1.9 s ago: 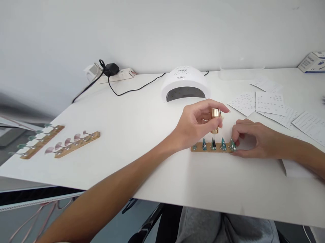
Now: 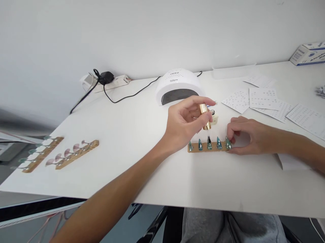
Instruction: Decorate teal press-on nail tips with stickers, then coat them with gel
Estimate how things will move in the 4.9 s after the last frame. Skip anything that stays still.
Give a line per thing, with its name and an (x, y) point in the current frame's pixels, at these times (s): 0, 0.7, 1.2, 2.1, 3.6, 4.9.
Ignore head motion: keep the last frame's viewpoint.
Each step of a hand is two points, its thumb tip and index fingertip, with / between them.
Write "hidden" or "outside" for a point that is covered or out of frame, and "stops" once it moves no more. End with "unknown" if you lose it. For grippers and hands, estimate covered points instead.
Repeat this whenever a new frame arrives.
gold-capped gel brush: (205, 117) (205, 117) (211, 126) (211, 126) (209, 125) (205, 118)
left hand: (213, 115)/(216, 108) (213, 115)/(217, 108) (218, 125)/(224, 119) (217, 127)/(225, 122) (217, 125)/(221, 122) (214, 117)/(216, 113)

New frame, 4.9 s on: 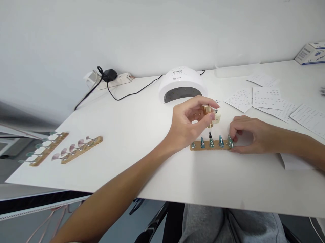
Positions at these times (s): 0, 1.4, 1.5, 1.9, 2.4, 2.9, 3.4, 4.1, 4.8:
gold-capped gel brush: (208, 116) (205, 113) (206, 115) (213, 124) (212, 122) (210, 119) (208, 116) (205, 112) (213, 122)
left hand: (218, 116)/(220, 111) (214, 112)/(217, 107) (216, 113)/(217, 109) (223, 126)/(225, 122) (223, 124)/(225, 120) (221, 121)/(223, 117) (217, 116)/(219, 112) (213, 109)/(219, 101) (223, 122)/(221, 115)

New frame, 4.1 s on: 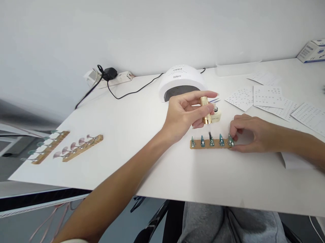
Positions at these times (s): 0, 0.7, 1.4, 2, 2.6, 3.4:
gold-capped gel brush: (206, 111) (214, 121) (213, 118) (210, 114) (198, 93) (208, 98)
left hand: (213, 108)/(219, 99) (223, 120)/(222, 113) (221, 119)/(221, 110) (220, 115)/(220, 108) (210, 92)/(198, 82) (217, 99)/(220, 90)

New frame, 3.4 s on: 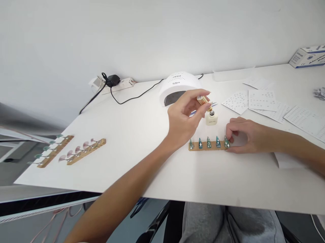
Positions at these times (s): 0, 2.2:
gold-capped gel brush: (204, 103) (212, 109)
right hand: (227, 151)/(233, 144) (238, 154)/(231, 142)

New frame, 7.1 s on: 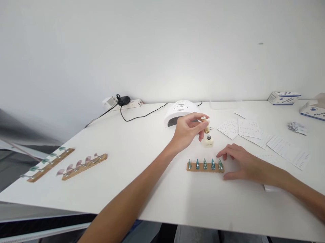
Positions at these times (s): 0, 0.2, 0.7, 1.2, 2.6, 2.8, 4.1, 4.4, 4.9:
gold-capped gel brush: (205, 125) (203, 123) (195, 129) (200, 143) (202, 145) (203, 147) (203, 145) (202, 144) (201, 142)
left hand: (209, 122)/(209, 121) (207, 118)/(206, 117) (200, 124)/(196, 125) (207, 137)/(202, 139) (209, 141)/(204, 141) (212, 144)/(206, 144) (210, 144)/(205, 143) (209, 143)/(204, 142) (207, 142)/(203, 140)
right hand: (222, 178)/(218, 162) (218, 171)/(220, 164) (223, 168)/(228, 166) stops

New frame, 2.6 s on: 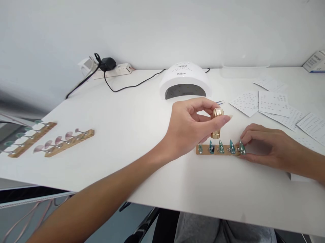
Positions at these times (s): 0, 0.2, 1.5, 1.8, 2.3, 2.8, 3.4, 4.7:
left hand: (228, 118)/(221, 118) (231, 123)/(222, 122) (228, 123)/(222, 121) (227, 122)/(221, 119) (224, 119)/(219, 116) (225, 115)/(217, 113) (231, 128)/(223, 125) (225, 117)/(218, 115)

